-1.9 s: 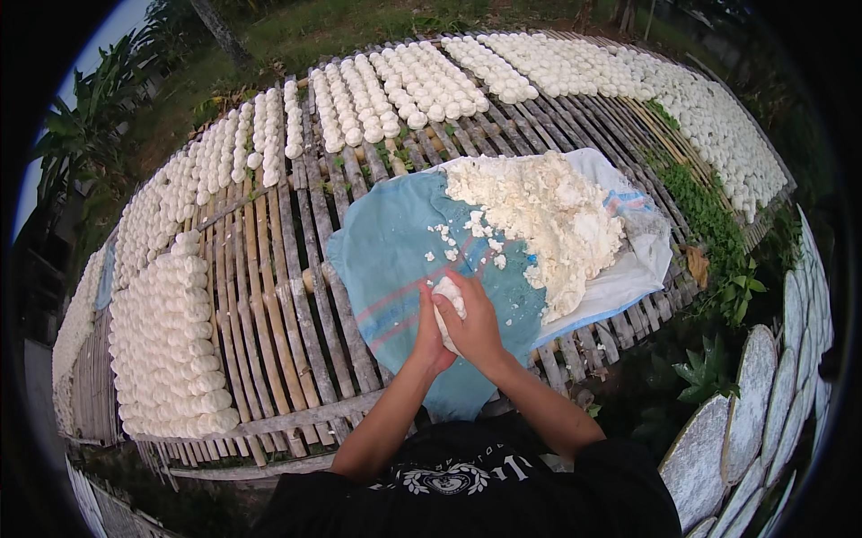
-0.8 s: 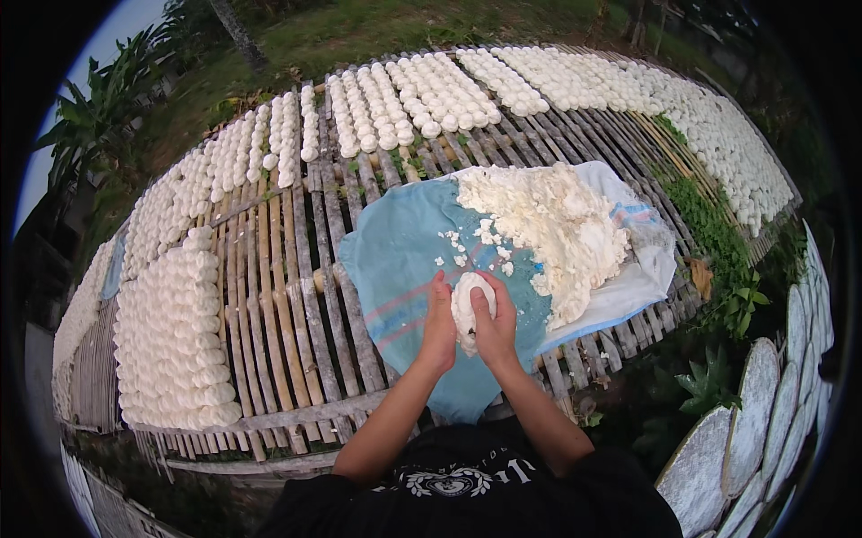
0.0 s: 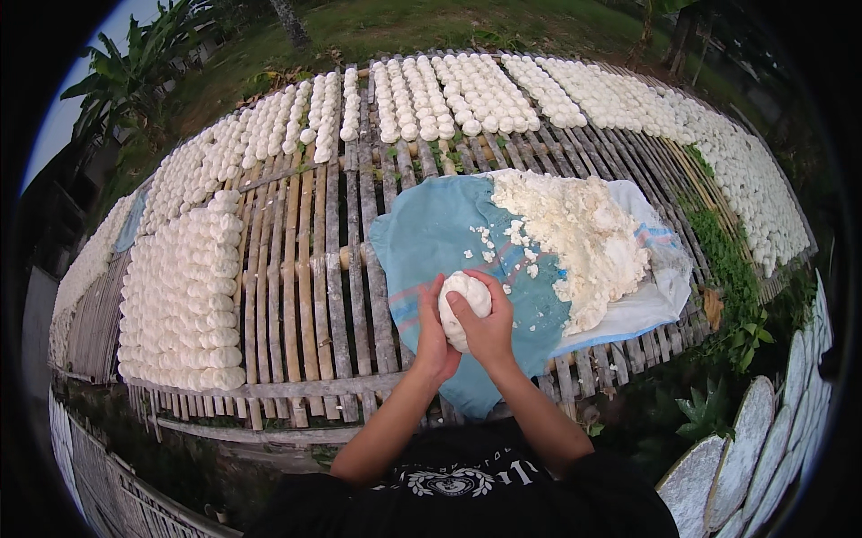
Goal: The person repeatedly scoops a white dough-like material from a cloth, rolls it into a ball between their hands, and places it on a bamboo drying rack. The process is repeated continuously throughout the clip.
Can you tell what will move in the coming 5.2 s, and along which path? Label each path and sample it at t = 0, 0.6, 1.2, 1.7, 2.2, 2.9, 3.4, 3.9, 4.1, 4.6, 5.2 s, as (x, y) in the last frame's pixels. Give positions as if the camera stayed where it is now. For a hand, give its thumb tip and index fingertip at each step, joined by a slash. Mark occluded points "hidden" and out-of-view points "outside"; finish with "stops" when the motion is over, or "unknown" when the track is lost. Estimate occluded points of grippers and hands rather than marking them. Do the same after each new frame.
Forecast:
white dough ball: (463, 307) (350, 343) (237, 314) (257, 228) (237, 208) (240, 204) (235, 211) (235, 211) hidden hidden hidden
left hand: (418, 289)/(447, 275) (338, 313)/(375, 310) (226, 308)/(249, 289) (274, 322)/(267, 314) (287, 340)/(279, 327) (280, 335)/(273, 321) (280, 337)/(276, 327) (278, 333)/(271, 328) (283, 335)/(278, 339) (336, 355)/(334, 352) (344, 366)/(343, 365)
right hand: (449, 301)/(464, 275) (327, 338)/(324, 303) (234, 339)/(248, 289) (255, 233)/(266, 219) (238, 215)/(243, 201) (235, 206)/(244, 190) (238, 198)/(252, 194) (395, 310)/(395, 311) (534, 300)/(532, 296) (560, 218)/(574, 191) (535, 235)/(554, 211)

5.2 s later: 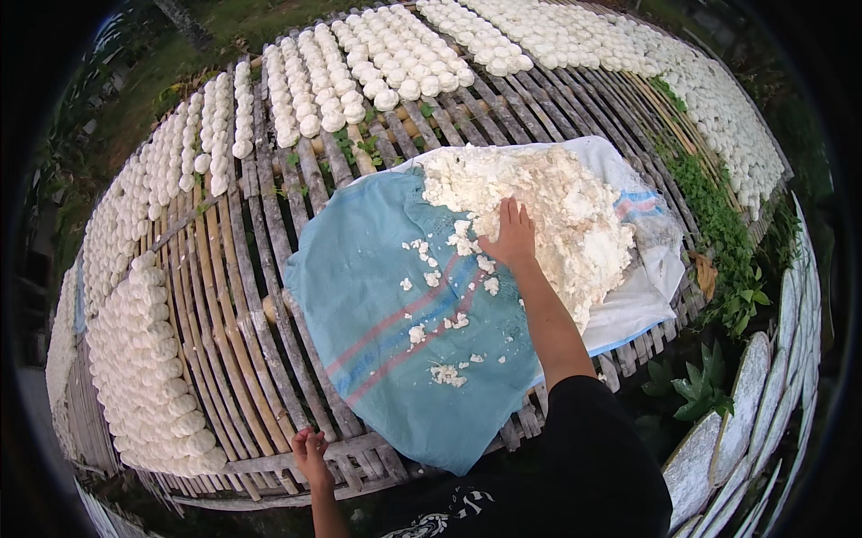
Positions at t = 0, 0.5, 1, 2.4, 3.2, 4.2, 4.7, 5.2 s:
white dough ball: hidden (517, 241) (442, 374) (411, 368) (448, 374) (461, 380) (456, 389) (452, 388)
left hand: (308, 435)/(307, 432) (350, 390)/(351, 387) (424, 358)/(457, 352) (375, 345)/(411, 337) (414, 343)/(457, 330) (423, 354)/(463, 331) (417, 352)/(459, 342) (423, 346)/(442, 339)
right hand: (488, 229)/(508, 195) (503, 242)/(509, 231) (440, 384)/(445, 356) (494, 281)/(497, 264) (442, 367)/(450, 330) (461, 385)/(481, 334) (451, 417)/(466, 373) (439, 424)/(460, 371)

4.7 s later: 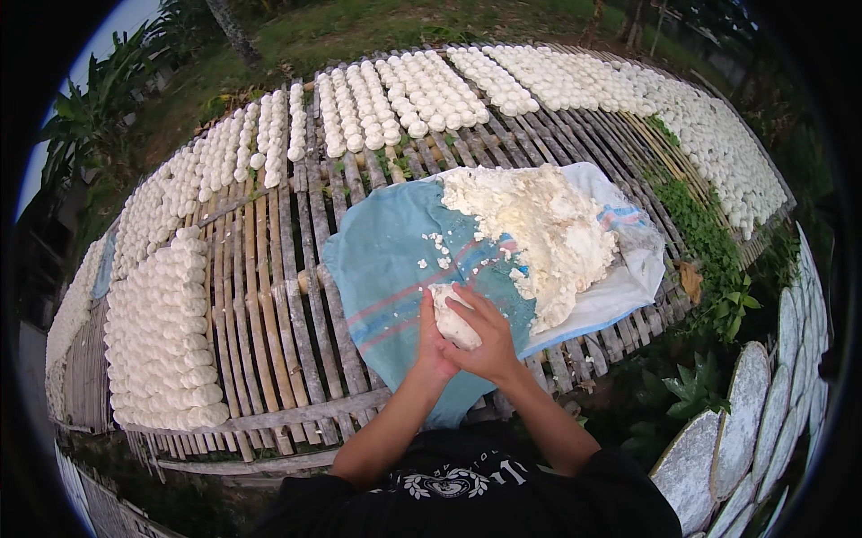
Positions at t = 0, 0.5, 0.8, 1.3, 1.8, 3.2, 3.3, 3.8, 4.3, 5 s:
white dough ball: (454, 316) (451, 312) (443, 315) (448, 308) (468, 300) (449, 314) (459, 317) (462, 293) (458, 305) (451, 310)
left hand: (426, 292)/(460, 287) (432, 285)/(446, 283) (415, 288)/(428, 287) (411, 276)/(438, 266) (430, 280)/(459, 271) (430, 279)/(466, 276) (433, 279)/(462, 278) (411, 284)/(442, 270) (414, 283)/(453, 271) (412, 286)/(445, 279)
right hand: (448, 329)/(462, 289) (438, 329)/(457, 283) (460, 325)/(462, 300) (489, 259)/(489, 246) (453, 303)/(464, 277) (442, 312)/(450, 273) (445, 308)/(452, 276) (445, 294)/(465, 263) (458, 294)/(474, 266) (429, 305)/(437, 270)

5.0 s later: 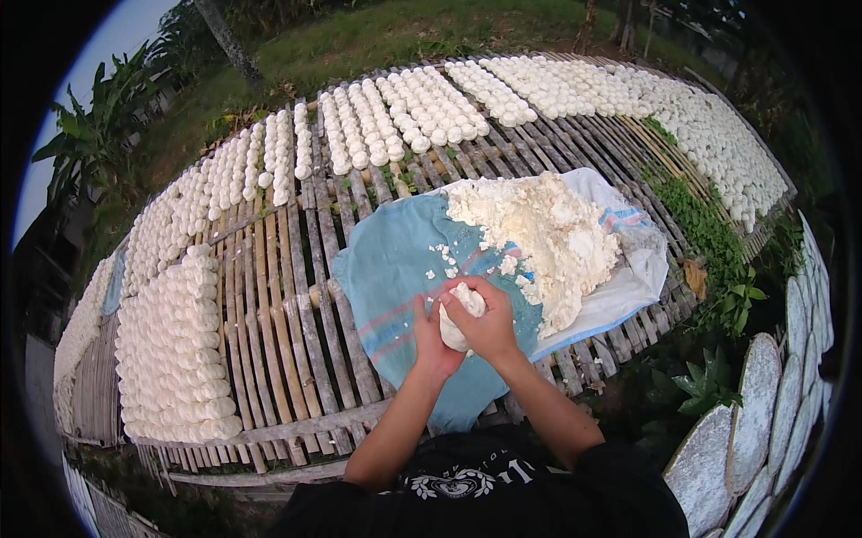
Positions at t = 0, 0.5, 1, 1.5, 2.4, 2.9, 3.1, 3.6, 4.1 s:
white dough ball: (459, 315) (450, 326) (358, 357) (235, 359) (212, 235) (209, 252) (209, 252) hidden hidden
left hand: (421, 294)/(452, 287) (416, 300)/(448, 281) (330, 345)/(363, 317) (221, 348)/(239, 324) (276, 366)/(265, 358) (275, 366)/(264, 357) (275, 368)/(262, 356) (269, 380)/(255, 368) (295, 424)/(287, 423)
right hand: (437, 310)/(444, 277) (435, 321)/(447, 296) (341, 364)/(347, 328) (228, 379)/(226, 335) (207, 241)/(214, 219) (219, 245)/(222, 233) (260, 311)/(258, 303) (516, 318)/(524, 307) (527, 284)/(557, 267)

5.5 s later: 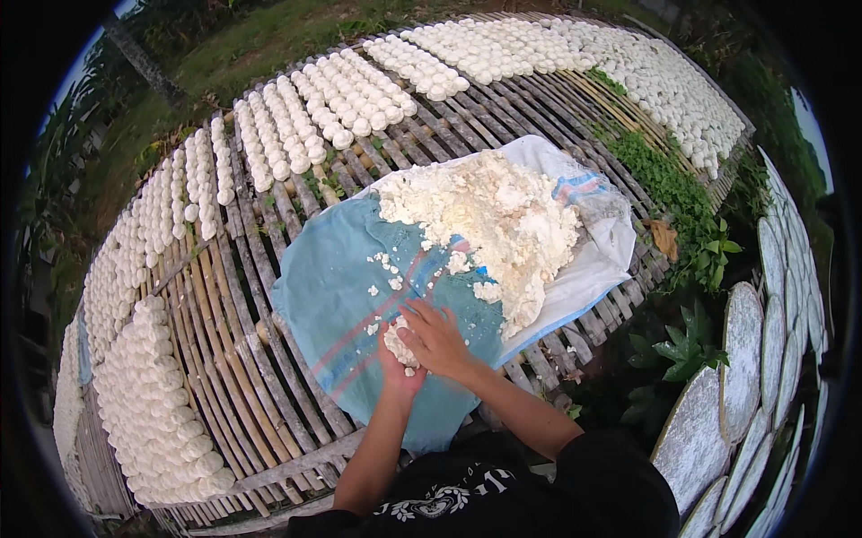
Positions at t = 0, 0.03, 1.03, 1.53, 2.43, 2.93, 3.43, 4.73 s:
white dough ball: (401, 343) (407, 344) (421, 336) (403, 339) (389, 360) (397, 349) (410, 336) (409, 360)
left hand: (384, 325)/(405, 319) (383, 324)/(404, 318) (397, 324)/(420, 320) (378, 335)/(396, 324) (358, 347)/(385, 335) (367, 333)/(395, 314) (370, 321)/(401, 300) (356, 334)/(405, 312)
right hand: (413, 327)/(414, 302) (422, 318)/(422, 294) (437, 328)/(438, 301) (398, 342)/(400, 323) (405, 342)/(403, 327) (394, 356)/(401, 319) (410, 349)/(412, 315) (398, 378)/(409, 330)

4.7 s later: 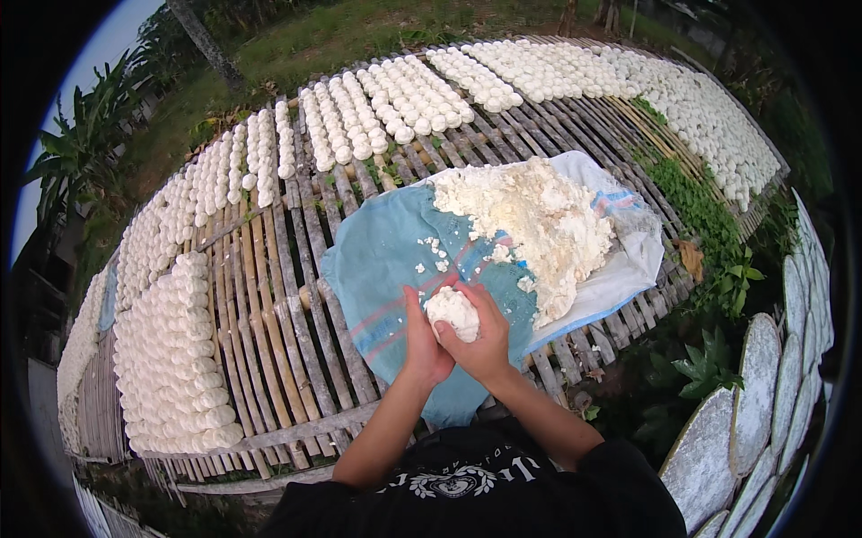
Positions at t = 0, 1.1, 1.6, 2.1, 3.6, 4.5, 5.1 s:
white dough ball: (453, 315) (459, 299) (457, 310) (431, 324) (227, 387) (255, 433) (255, 433)
left hand: (408, 287)/(453, 277) (421, 279)/(448, 268) (427, 279)/(465, 275) (393, 290)/(435, 270) (223, 374)/(234, 365) (254, 452)/(262, 446) (254, 433)/(255, 438)
right hand: (443, 324)/(459, 283) (447, 305)/(459, 271) (453, 311)/(465, 276) (420, 336)/(436, 288) (209, 401)/(206, 374) (260, 444)/(240, 422) (282, 429)/(278, 399)

